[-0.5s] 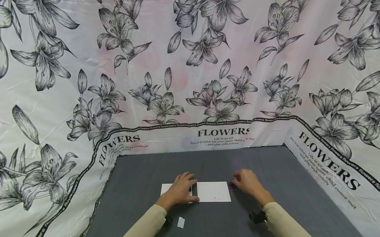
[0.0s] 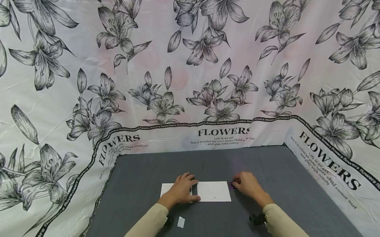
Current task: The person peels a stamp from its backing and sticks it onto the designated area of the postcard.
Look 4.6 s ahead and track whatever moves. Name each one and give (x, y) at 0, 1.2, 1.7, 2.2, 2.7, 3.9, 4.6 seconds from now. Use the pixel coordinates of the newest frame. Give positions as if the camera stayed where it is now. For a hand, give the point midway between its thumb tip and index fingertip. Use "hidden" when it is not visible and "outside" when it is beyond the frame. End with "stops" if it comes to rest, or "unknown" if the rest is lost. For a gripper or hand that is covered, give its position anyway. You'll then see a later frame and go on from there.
purple stamp: (233, 186) (235, 188) (236, 188) (232, 188) (228, 188) (220, 190) (215, 190)
right hand: (236, 182) (240, 184) (241, 184) (238, 184) (235, 184) (225, 185) (221, 185)

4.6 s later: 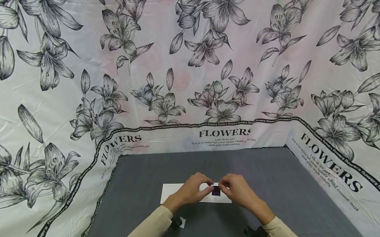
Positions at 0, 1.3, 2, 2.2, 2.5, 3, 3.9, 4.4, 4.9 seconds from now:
purple stamp: (216, 191) (212, 188) (212, 185) stops
white stamp backing paper: hidden hidden hidden hidden hidden hidden (217, 187) (219, 194) (215, 205)
right hand: (222, 186) (217, 188) (216, 187) (216, 187) (216, 187) (216, 187) (223, 186) (226, 191) (222, 202)

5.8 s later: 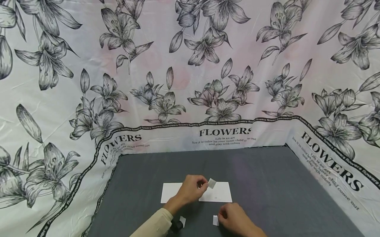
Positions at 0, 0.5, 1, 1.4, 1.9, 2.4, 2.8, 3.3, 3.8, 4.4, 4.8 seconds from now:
left hand: (211, 184) (211, 184) (211, 184) (211, 184) (212, 185) (212, 186) (213, 187) (214, 190) (215, 190) (214, 186) (215, 185)
right hand: (222, 216) (224, 218) (226, 213) (227, 204) (226, 196) (221, 190) (218, 190) (217, 190) (217, 191) (219, 188) (220, 188)

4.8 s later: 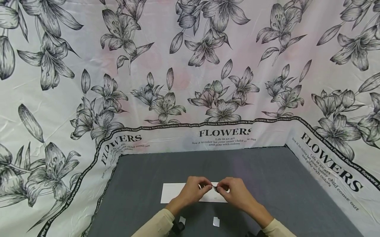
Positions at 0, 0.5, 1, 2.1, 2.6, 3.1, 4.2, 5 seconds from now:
purple stamp: (215, 188) (217, 188) (218, 185) (217, 182) (216, 181) (216, 183) (222, 181) (225, 182)
left hand: (215, 186) (216, 184) (218, 181) (216, 179) (215, 178) (216, 179) (221, 177) (224, 179)
right hand: (220, 188) (222, 186) (224, 182) (224, 181) (223, 184) (223, 181) (228, 178) (231, 180)

